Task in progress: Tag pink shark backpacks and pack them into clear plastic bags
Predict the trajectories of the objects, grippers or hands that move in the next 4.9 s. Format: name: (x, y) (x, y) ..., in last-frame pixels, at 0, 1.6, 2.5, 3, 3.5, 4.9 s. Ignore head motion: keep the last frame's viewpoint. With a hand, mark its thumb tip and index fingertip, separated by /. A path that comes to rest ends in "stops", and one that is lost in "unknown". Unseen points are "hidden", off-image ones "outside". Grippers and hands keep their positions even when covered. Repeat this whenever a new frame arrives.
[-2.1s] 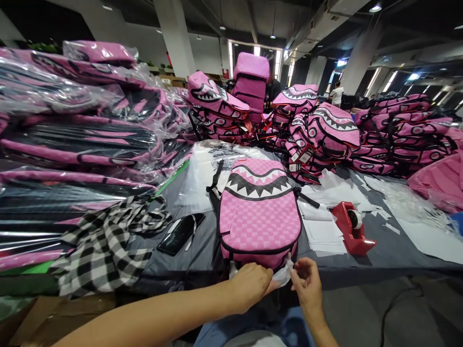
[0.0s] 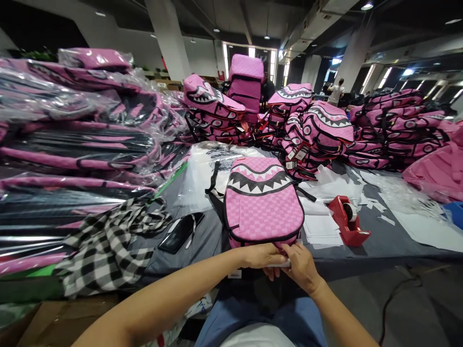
left hand: (288, 262)/(282, 275) (285, 271)/(283, 271) (283, 266)/(285, 269) (279, 265)/(286, 263) unknown
right hand: (279, 260)/(277, 244) (334, 251)/(331, 263) (278, 268)/(273, 271) (280, 271)/(275, 272) (295, 269)/(291, 267) (291, 253)/(292, 247)

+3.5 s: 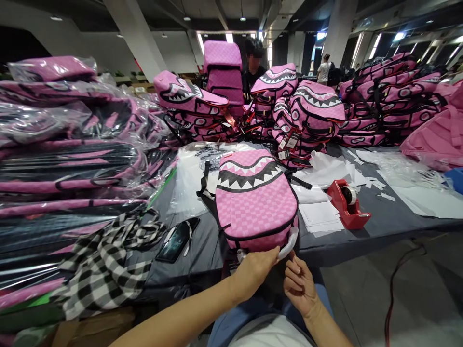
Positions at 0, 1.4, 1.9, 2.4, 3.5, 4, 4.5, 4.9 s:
pink shark backpack: hidden (259, 203) (259, 186) (246, 205) (235, 206) (233, 210) stops
white paper handle wrap: (287, 248) (277, 256) (252, 263) (210, 275) stops
white tissue paper sheet: hidden hidden hidden hidden hidden hidden (315, 223) (302, 217)
right hand: (295, 259)/(292, 258) (290, 244)/(292, 237) unknown

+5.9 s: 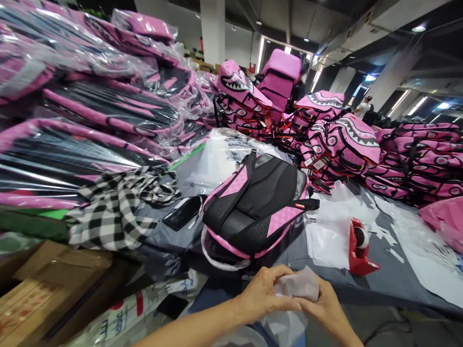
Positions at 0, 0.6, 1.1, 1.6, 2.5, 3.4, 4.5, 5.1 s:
white tissue paper sheet: (297, 294) (284, 329) (318, 269) (317, 256) (310, 316) (265, 277) (265, 273) (244, 278)
small black cutter: (310, 219) (310, 219) (310, 219) (319, 235) (317, 221) stops
left hand: (301, 305)/(293, 290) (246, 302)/(254, 300) (313, 225)/(320, 215) (313, 223)/(312, 222) unknown
right hand: (291, 304)/(289, 285) (291, 296)/(289, 306) (323, 241)/(319, 235) (326, 243)/(325, 241) (310, 295)/(313, 307) (265, 258)/(271, 272) (267, 257)/(268, 259) (247, 274)/(245, 268)

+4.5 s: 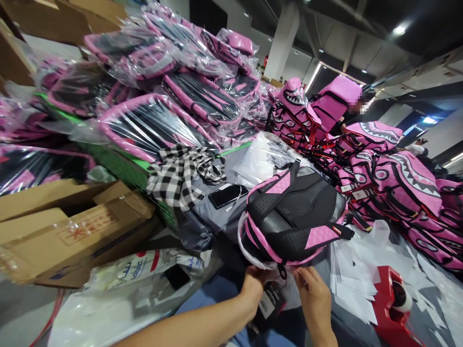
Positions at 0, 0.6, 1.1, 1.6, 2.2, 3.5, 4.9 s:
white tissue paper sheet: (288, 287) (269, 282) (284, 285) (274, 282) (278, 288) stops
left hand: (277, 271)/(274, 269) (273, 273)/(269, 271) (280, 269)/(278, 266) (286, 279)/(281, 278) (280, 276)/(280, 283) (289, 289)/(280, 284) (284, 276)/(282, 279)
right hand: (296, 271)/(292, 274) (274, 279)/(271, 273) (283, 281)/(285, 275) (281, 283)/(275, 280) (285, 279)/(281, 284) (417, 320)/(418, 339) (287, 281)/(284, 277)

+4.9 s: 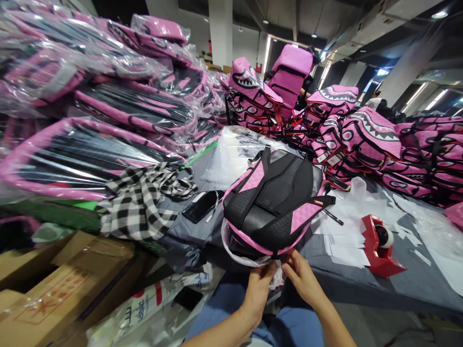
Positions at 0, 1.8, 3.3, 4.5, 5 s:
pink shark backpack: (273, 204) (284, 206) (285, 211) (284, 205) (288, 205)
left hand: (277, 261)/(279, 262) (260, 149)/(255, 150) (291, 162)/(285, 161) (332, 188)/(332, 188) (314, 202)/(317, 206)
right hand: (282, 262)/(280, 259) (293, 206)/(289, 205) (328, 225)/(321, 229) (344, 176)/(346, 178) (327, 162)/(328, 162)

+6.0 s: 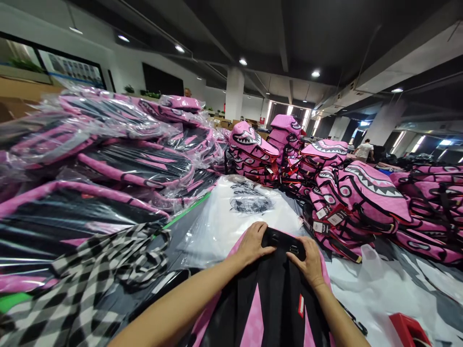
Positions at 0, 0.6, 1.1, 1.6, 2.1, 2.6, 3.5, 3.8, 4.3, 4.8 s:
pink shark backpack: (268, 299) (265, 342) (267, 326) (275, 304) (268, 300) (271, 298) (267, 338) (268, 338) (271, 335) (272, 341)
left hand: (275, 248)/(271, 228) (273, 268)/(265, 252) (294, 295)/(287, 257) (290, 279)/(282, 256) (287, 277)/(283, 253) (285, 278)/(283, 253) outside outside outside/(272, 346) outside
right hand: (289, 249)/(295, 239) (282, 269)/(288, 259) (286, 254)/(287, 249) (300, 253)/(297, 242) (265, 240)/(265, 238) (264, 238)/(263, 237) (268, 322)/(264, 300) outside outside outside/(235, 343)

